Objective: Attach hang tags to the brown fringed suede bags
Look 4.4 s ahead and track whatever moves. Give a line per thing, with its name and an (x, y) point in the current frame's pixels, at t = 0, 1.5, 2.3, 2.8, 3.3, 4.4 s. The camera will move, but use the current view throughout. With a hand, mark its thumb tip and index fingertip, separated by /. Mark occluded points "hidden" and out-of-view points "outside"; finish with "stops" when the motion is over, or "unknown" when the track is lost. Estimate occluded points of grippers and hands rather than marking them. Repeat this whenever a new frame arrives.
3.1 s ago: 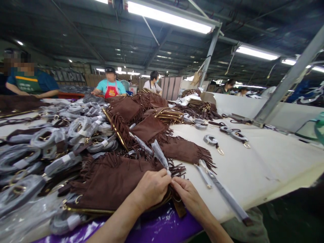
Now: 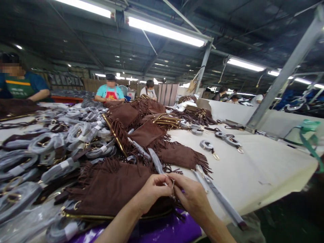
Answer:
brown fringed suede bag: (116, 190) (125, 191) stops
left hand: (172, 194)/(170, 193) outside/(35, 213) outside/(38, 230) (73, 240)/(100, 231) outside (134, 205)/(138, 208)
right hand: (175, 184)/(167, 178) (60, 216)/(52, 225) (85, 173)/(86, 181) unknown

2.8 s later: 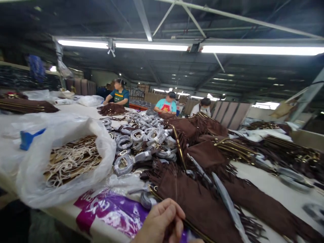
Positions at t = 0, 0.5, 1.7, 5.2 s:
brown fringed suede bag: (195, 205) (195, 205) (193, 197) (201, 199)
left hand: (175, 206)/(181, 215) outside (210, 216)/(212, 222) unknown

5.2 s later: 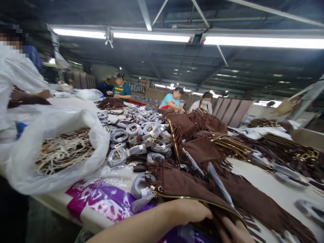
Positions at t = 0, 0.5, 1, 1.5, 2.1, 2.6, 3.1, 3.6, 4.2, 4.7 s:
brown fringed suede bag: (192, 192) (191, 193) (190, 193) (196, 198) (197, 198) (196, 200) (195, 197) (203, 208) (202, 203) (200, 202)
coiled wrapped strap with gold clasps: (159, 147) (160, 147) (156, 159) (163, 179) (166, 182) (168, 182) (171, 184) hidden hidden hidden

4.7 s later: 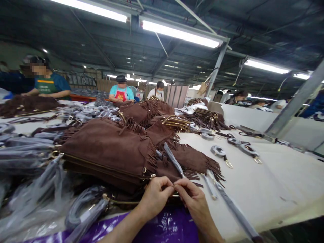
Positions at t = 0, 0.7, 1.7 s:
right hand: (174, 185)/(174, 188) (177, 185)/(175, 187) (178, 190)/(175, 198)

